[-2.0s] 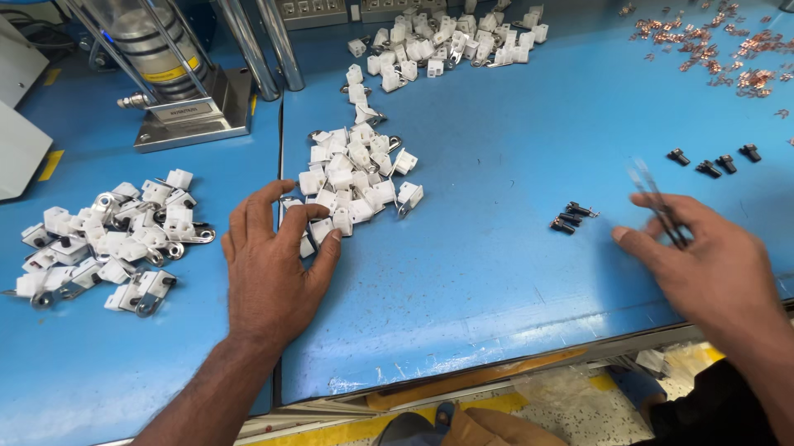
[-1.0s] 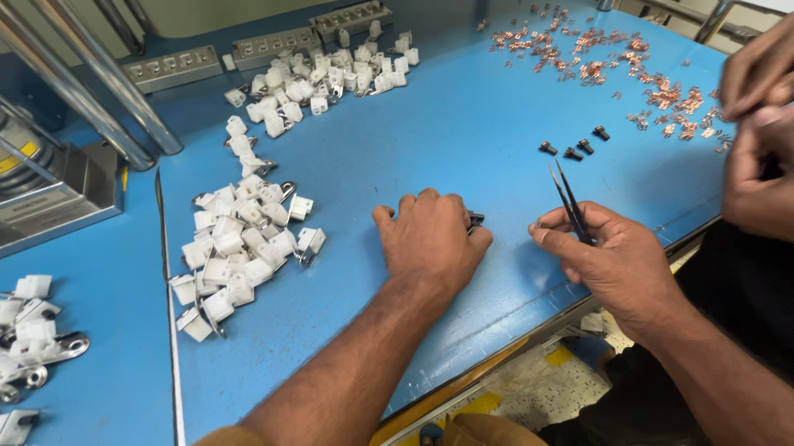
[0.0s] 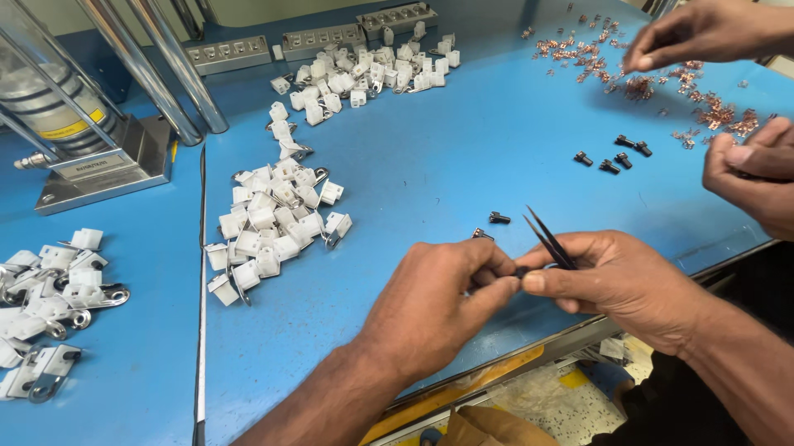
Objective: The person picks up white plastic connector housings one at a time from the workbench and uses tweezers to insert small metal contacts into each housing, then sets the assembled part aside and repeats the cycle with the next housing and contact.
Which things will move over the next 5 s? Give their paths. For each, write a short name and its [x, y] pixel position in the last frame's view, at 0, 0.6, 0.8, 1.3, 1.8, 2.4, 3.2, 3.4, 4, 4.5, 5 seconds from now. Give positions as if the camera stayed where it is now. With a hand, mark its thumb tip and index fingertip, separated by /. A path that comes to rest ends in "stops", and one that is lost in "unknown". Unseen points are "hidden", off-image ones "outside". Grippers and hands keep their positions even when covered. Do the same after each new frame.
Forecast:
black metal tweezers: [553, 245] [517, 243] [633, 153] [638, 138] [601, 167] [536, 330] [466, 316] [454, 351] [529, 361] [548, 291] [513, 280]
white plastic connector housing: [337, 225] [337, 225] [337, 225] [337, 225] [337, 225] [349, 229] [355, 323] [337, 331] hidden hidden [284, 399]
black plunger with copper contact: [520, 273] [466, 254] stops
black plunger with copper contact: [623, 160] [623, 160] [623, 160] [623, 160] [556, 202] stops
black plunger with copper contact: [583, 159] [583, 159] [583, 159] [583, 159] [531, 191] stops
black plunger with copper contact: [609, 167] [609, 167] [609, 167] [609, 167] [545, 203] stops
left hand: [512, 286]/[506, 278] [378, 308]/[365, 289] [380, 318]/[367, 295] [384, 313]/[371, 290] [382, 316]/[370, 291] [364, 237]/[335, 225] [360, 258]/[391, 285] [391, 299]/[397, 313] [417, 398]/[446, 421] [415, 370]/[438, 383] [268, 332]/[313, 335]
right hand: [527, 276]/[520, 273] [488, 254]/[490, 231] [598, 161]/[585, 176] [634, 130]/[623, 117] [575, 156]/[548, 163] [455, 326]/[433, 324] [477, 305]/[480, 363] [448, 339]/[449, 383] [498, 342]/[472, 376] [478, 312]/[463, 326] [452, 285]/[433, 291]

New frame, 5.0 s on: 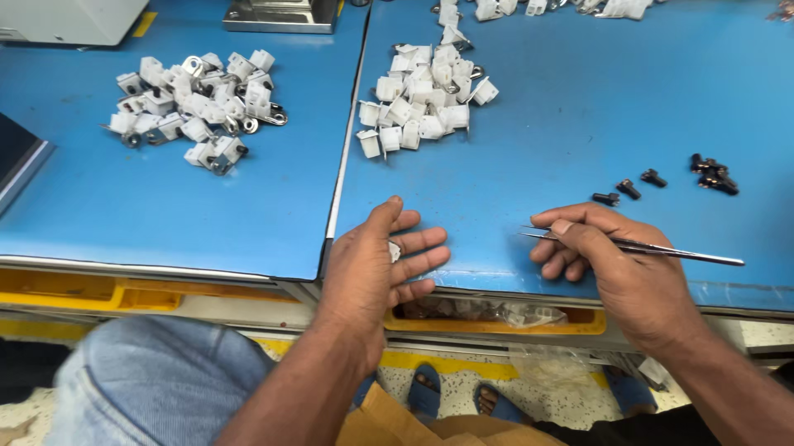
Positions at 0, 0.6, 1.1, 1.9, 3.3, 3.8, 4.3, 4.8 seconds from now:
black metal tweezers: [633, 245] [677, 254] [652, 211] [644, 298] [704, 311] [652, 333] [677, 253] [639, 195]
white plastic connector housing: [393, 251] [396, 255] [461, 278] [527, 301] [527, 284] [508, 344] [377, 217] [279, 122]
black plunger with copper contact: [605, 198] [605, 198] [596, 194] [549, 284] [536, 269] [518, 333] hidden hidden
left hand: [392, 195]/[418, 218] [345, 176]/[406, 246] [457, 222]/[478, 250] [544, 308]/[535, 271] [530, 309]/[527, 266] [501, 348]/[507, 306] [317, 115]/[296, 73] [362, 163]/[352, 130]
right hand: [564, 227]/[537, 227] [612, 199]/[627, 188] [600, 200]/[619, 189] [554, 299]/[573, 271] [603, 277]/[562, 272] [569, 315]/[550, 318] [626, 225]/[609, 214] [600, 180]/[624, 175]

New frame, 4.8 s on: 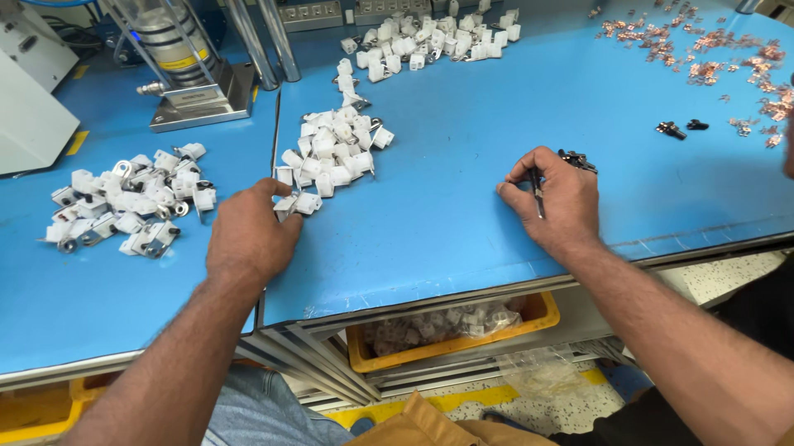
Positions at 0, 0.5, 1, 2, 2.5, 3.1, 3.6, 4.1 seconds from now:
black metal tweezers: [537, 192] [554, 191] [554, 204] [574, 271] [558, 297] [569, 157] [619, 280] [571, 293]
white plastic connector housing: [308, 203] [317, 218] [423, 219] [423, 282] [365, 290] [177, 217] stops
white plastic connector housing: [285, 206] [293, 220] [301, 236] [301, 236] [301, 236] [308, 230] [405, 317] [454, 322]
black plunger with copper contact: [514, 181] [516, 175] [446, 203] [438, 267] hidden hidden hidden hidden
black plunger with copper contact: [530, 176] [530, 176] [530, 176] [530, 176] [530, 176] [532, 169] [485, 277] [468, 304]
left hand: [296, 220]/[283, 193] [312, 229]/[318, 202] [438, 238]/[424, 204] [444, 296]/[431, 264] [378, 313]/[377, 284] [308, 246]/[312, 214] [414, 269]/[388, 282] [481, 348]/[479, 312]
right hand: [504, 187]/[520, 179] [512, 179]/[525, 174] [475, 191]/[491, 182] [510, 252]/[482, 264] [497, 265]/[466, 298] [532, 175]/[549, 159] [515, 265]/[526, 260] [482, 311]/[495, 290]

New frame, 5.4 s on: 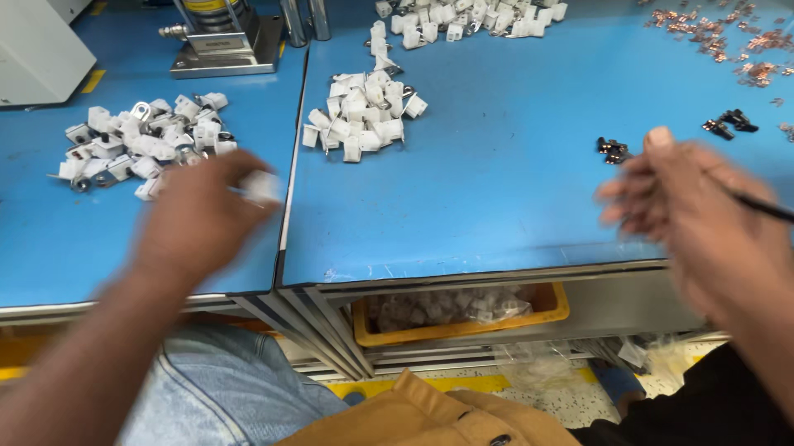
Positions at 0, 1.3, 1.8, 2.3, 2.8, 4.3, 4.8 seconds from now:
black metal tweezers: [738, 196] [618, 273] [636, 252] [611, 234] [570, 254] [619, 279] [508, 203]
white plastic connector housing: [261, 188] [204, 187] stops
white plastic connector housing: [392, 130] hidden [471, 238] [473, 231] [471, 224] [446, 228] [371, 198]
black plunger with copper contact: hidden hidden [520, 235] [505, 216] [486, 220] [485, 248] [417, 213]
left hand: [282, 202]/[269, 164] [418, 161]/[391, 148] [447, 260]/[464, 256] [455, 233]/[493, 241] [461, 221]/[499, 222] [463, 251]/[481, 242] [381, 246]/[391, 222]
right hand: [667, 156]/[639, 186] [552, 247]/[548, 244] [547, 230]/[543, 223] [534, 214]/[526, 209] [500, 239]/[499, 225] [558, 234]/[514, 247] [447, 168]/[413, 199]

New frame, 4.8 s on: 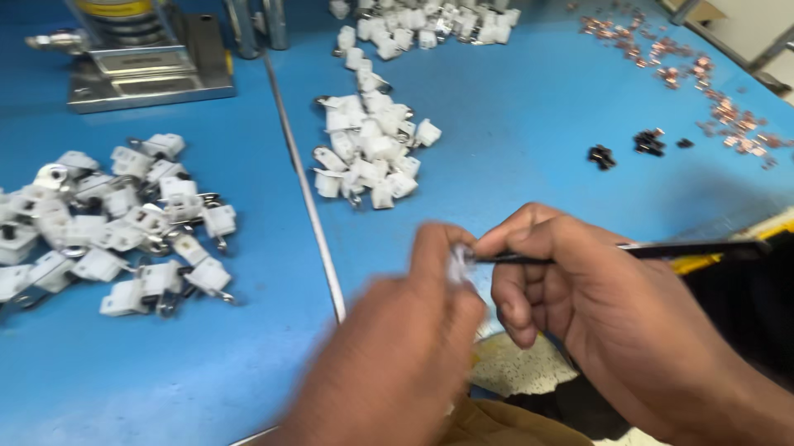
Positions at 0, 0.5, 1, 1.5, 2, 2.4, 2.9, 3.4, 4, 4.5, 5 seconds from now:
black metal tweezers: [620, 254] [689, 266] [641, 158] [568, 209] [549, 170] [547, 186] [595, 194] [582, 185] [667, 164] [693, 263] [581, 188]
white plastic connector housing: hidden hidden [371, 116] [489, 193] [470, 222] [432, 209] [410, 216] [427, 219] [374, 186] [205, 165] [205, 165]
black plunger with copper contact: [595, 154] [595, 154] [586, 167] [524, 191] [512, 174] [446, 179] [420, 202] [440, 203] hidden hidden hidden
black plunger with copper contact: [604, 152] [604, 152] [592, 166] [527, 196] hidden hidden hidden hidden [541, 184] stops
black plunger with copper contact: [604, 164] [604, 164] [593, 178] [548, 196] [555, 196] stops
left hand: [450, 303]/[438, 268] [305, 179]/[284, 141] [364, 131]/[317, 122] [464, 186]/[459, 199] [485, 243]/[470, 227] [465, 223]/[451, 199] [449, 236]/[439, 201] [452, 240]/[444, 202] [383, 211]/[351, 175] [331, 147]/[285, 116] [439, 141]/[407, 129]
right hand: [532, 218]/[485, 250] [634, 201]/[582, 240] [604, 174]/[612, 164] [531, 216]/[545, 201] [509, 188]/[513, 176] [469, 190]/[461, 177] [522, 149]/[471, 175] [515, 171]/[477, 195] [610, 128]/[557, 169] [632, 229]/[599, 260] [542, 194]/[537, 183]

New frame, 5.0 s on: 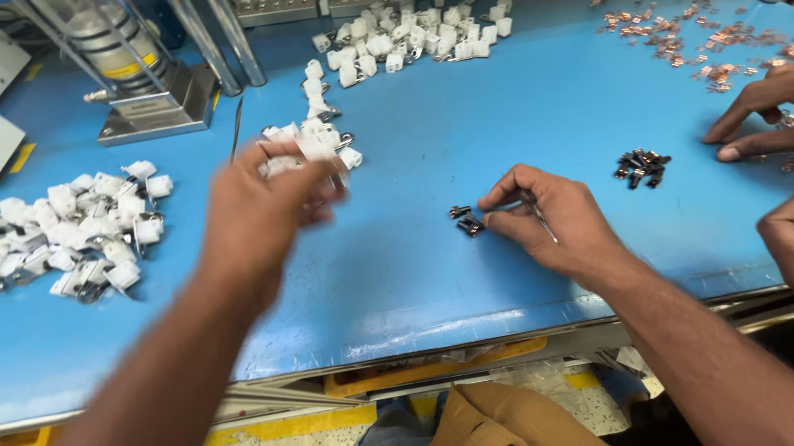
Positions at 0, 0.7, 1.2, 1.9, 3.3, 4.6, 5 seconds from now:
black metal tweezers: [538, 217] [565, 202] [391, 268] [369, 275] [488, 250] [519, 169] [457, 185]
white plastic connector housing: [316, 155] [388, 242] [297, 259] [261, 267] [266, 204] hidden hidden
black plunger with copper contact: [460, 212] [445, 203] [315, 246] [270, 255] hidden hidden hidden
black plunger with copper contact: [471, 225] hidden hidden hidden hidden [427, 150] [367, 186]
left hand: [327, 169]/[309, 157] [397, 268]/[394, 233] [288, 291]/[318, 256] [252, 295]/[278, 251] [263, 235]/[272, 191] [294, 178]/[285, 171] [315, 200]/[331, 224]
right hand: [490, 222]/[489, 209] [471, 204]/[485, 183] [328, 262]/[341, 246] [342, 236]/[322, 248] [420, 218]/[403, 258] [437, 141]/[455, 134] [378, 169]/[396, 155]

